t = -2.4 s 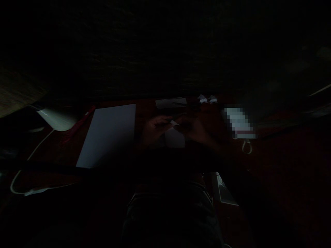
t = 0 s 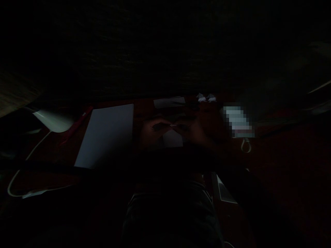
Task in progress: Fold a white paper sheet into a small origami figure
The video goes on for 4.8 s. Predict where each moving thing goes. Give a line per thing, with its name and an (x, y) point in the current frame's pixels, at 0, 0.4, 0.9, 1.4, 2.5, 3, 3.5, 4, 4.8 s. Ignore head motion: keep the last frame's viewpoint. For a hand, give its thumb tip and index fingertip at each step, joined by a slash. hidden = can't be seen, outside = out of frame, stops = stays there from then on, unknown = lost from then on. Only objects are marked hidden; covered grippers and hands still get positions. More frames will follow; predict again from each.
right hand: (170, 128)/(171, 130) (169, 129)/(169, 130) (170, 127)/(171, 129) (169, 128)/(170, 129) (170, 123)/(174, 128) (170, 122)/(176, 128) (170, 125)/(173, 126) (171, 123)/(177, 125) (172, 123)/(176, 124)

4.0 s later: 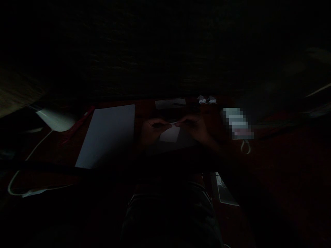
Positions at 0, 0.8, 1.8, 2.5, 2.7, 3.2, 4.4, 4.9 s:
small folded white paper: (170, 134) (173, 137) (169, 133) (172, 133) (172, 129) (175, 131) (175, 115) (172, 113)
left hand: (173, 125)/(167, 127) (173, 128)/(167, 130) (169, 123)/(164, 125) (171, 124)/(167, 126) (169, 121)/(165, 125) stops

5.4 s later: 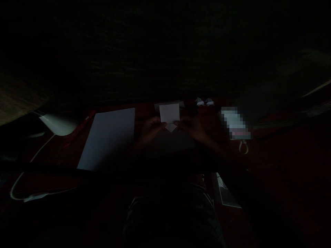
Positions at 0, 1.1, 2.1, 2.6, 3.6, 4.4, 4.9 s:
small folded white paper: (170, 116) (170, 118) (170, 117) (172, 115) (166, 127) (171, 114) (173, 112)
left hand: (167, 123)/(164, 124) (164, 120)/(158, 114) (168, 125)/(159, 114) (170, 127)/(165, 121) (168, 130)/(164, 127) (169, 129)/(166, 129) (170, 130)/(166, 130)
right hand: (173, 122)/(178, 127) (173, 121)/(179, 115) (172, 123)/(178, 115) (174, 122)/(179, 114) (170, 130)/(174, 131) (172, 124)/(175, 127) (174, 121)/(179, 127)

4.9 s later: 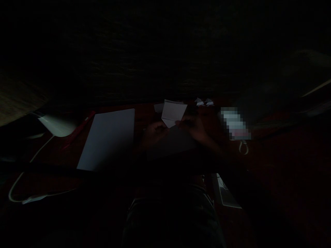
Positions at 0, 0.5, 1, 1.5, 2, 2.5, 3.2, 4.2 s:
small folded white paper: (173, 113) (172, 114) (173, 116) (167, 117) (168, 121) stops
left hand: (170, 130)/(166, 131) (165, 130)/(163, 131) (168, 125)/(165, 124) (169, 126)/(164, 116) (170, 126)/(167, 121) (163, 119)/(161, 126) (169, 126)/(167, 119) (169, 126)/(168, 120)
right hand: (173, 122)/(179, 128) (171, 126)/(176, 129) (173, 125)/(176, 129) (173, 122)/(176, 120) (173, 122)/(176, 120) (175, 122)/(176, 120) (174, 120)/(177, 118) (173, 122)/(176, 116)

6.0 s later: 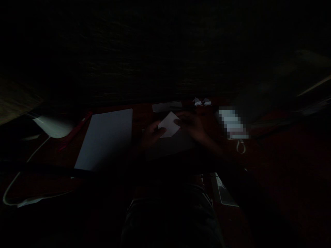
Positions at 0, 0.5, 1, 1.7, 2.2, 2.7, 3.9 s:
small folded white paper: (170, 125) (170, 125) (173, 122) (170, 121) (170, 124) (172, 126) (175, 121)
left hand: (167, 129)/(165, 125) (169, 128)/(165, 127) (163, 128)/(162, 127) (162, 124)/(159, 125) (164, 121)/(161, 123) (170, 138)/(175, 136) (169, 140)/(170, 142)
right hand: (173, 120)/(174, 118) (174, 119)/(175, 119) (177, 120)/(179, 120) (174, 120)/(176, 116) (171, 122)/(171, 122) (176, 124)/(175, 122) (179, 118)/(183, 120)

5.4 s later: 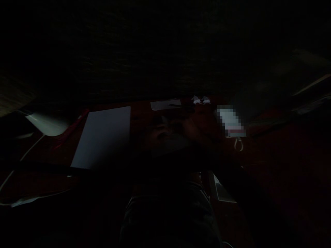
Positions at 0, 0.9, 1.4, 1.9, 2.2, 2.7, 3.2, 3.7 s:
left hand: (169, 136)/(170, 137) (171, 135)/(169, 128) (166, 133)/(166, 127) (168, 132)/(165, 121) stops

